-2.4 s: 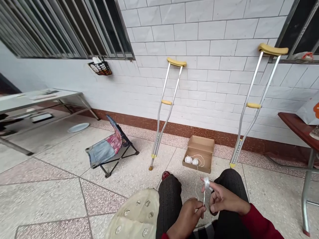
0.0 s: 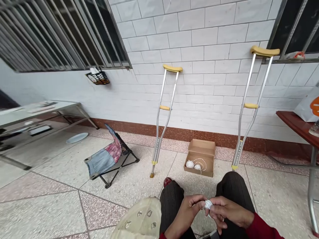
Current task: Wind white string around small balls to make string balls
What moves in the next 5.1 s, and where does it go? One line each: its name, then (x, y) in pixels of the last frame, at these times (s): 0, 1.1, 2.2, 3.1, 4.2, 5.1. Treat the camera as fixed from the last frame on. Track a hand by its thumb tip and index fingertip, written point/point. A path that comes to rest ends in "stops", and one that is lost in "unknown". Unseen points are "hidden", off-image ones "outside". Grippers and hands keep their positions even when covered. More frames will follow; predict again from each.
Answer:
white string ball: (208, 204) (213, 190) (209, 202) (214, 180) (212, 189) (212, 188)
left hand: (207, 200)/(209, 211) (210, 189)/(212, 190) (208, 193)/(209, 198) (218, 207)/(217, 221) (213, 204)/(213, 215) (214, 207)/(212, 222)
right hand: (211, 206)/(206, 214) (217, 191)/(215, 188) (211, 202)/(213, 201) (217, 184)/(219, 184) (213, 192)/(217, 191) (215, 188)/(217, 189)

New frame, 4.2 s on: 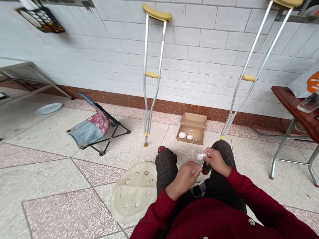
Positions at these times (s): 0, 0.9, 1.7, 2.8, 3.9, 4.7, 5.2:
white string ball: (201, 157) (201, 156) (199, 171) (198, 162) (200, 152) (199, 165) (204, 152)
right hand: (202, 159)/(205, 158) (203, 156)/(205, 156) (203, 168)/(203, 166) (202, 163)/(204, 161) (201, 156)/(203, 153) (202, 167)/(205, 163) (204, 159)/(208, 157)

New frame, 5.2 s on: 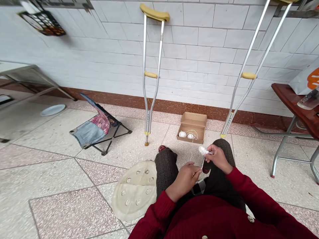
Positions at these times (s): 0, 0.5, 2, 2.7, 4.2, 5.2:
white string ball: (203, 150) (203, 155) (197, 176) (194, 164) (199, 158) (194, 180)
left hand: (201, 170)/(200, 179) (201, 167)/(199, 178) (196, 173)/(193, 181) (195, 173)/(195, 179) (199, 164)/(198, 150) (192, 165)/(191, 173)
right hand: (203, 158)/(207, 155) (205, 160)/(206, 158) (200, 177)/(201, 172) (199, 168)/(200, 163) (202, 160)/(206, 157) (198, 180)/(199, 174)

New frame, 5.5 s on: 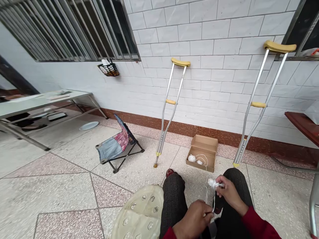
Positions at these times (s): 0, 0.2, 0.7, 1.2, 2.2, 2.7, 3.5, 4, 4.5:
white string ball: (213, 183) (208, 214) (210, 219) (210, 187) (215, 233) (213, 195) (207, 186) (221, 173) (227, 170)
left hand: (212, 211)/(208, 222) (208, 198)/(205, 209) (208, 201)/(204, 212) (211, 209)/(207, 222) (213, 215)/(212, 220) (205, 198)/(206, 198) (200, 187)/(201, 176) (208, 202)/(209, 213) (195, 187)/(201, 187)
right hand: (213, 190)/(217, 188) (213, 215)/(214, 206) (215, 221)/(213, 211) (211, 195)/(215, 191) (219, 238)/(215, 226) (217, 199)/(212, 188) (211, 186)/(208, 180) (224, 176)/(222, 169) (230, 175)/(228, 168)

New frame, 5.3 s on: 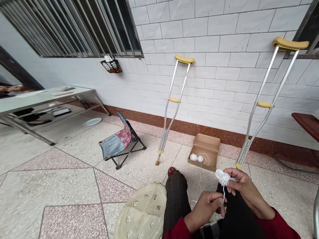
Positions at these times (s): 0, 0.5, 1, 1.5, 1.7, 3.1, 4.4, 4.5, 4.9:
white string ball: (223, 177) (248, 154) (289, 148) (257, 150) (217, 181) (214, 210) (223, 168) (219, 178) (221, 194)
left hand: (226, 196)/(230, 205) (199, 200)/(197, 211) (187, 167)/(189, 168) (196, 166)/(197, 162) (218, 175)/(220, 171) (209, 198)/(208, 210) unknown
right hand: (225, 182)/(221, 173) (250, 161)/(250, 152) (290, 155)/(296, 146) (257, 160)/(258, 151) (221, 181)/(218, 174) (217, 215)/(214, 208) (224, 172)/(225, 167) (220, 182)/(221, 177) (223, 199)/(221, 192)

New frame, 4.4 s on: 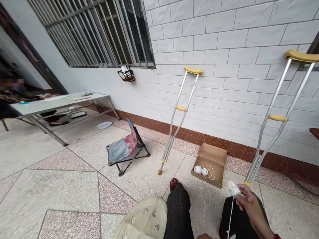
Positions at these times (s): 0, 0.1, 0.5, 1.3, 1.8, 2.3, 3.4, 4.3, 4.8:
white string ball: (234, 190) (229, 201) (233, 226) (229, 208) (225, 238) (224, 214) (223, 212) outside (224, 210)
right hand: (235, 195)/(237, 188) (230, 207)/(231, 200) (236, 233)/(233, 223) (232, 218)/(230, 215) outside (225, 219)/(224, 212) (224, 219)/(226, 215) outside (227, 221)/(227, 215)

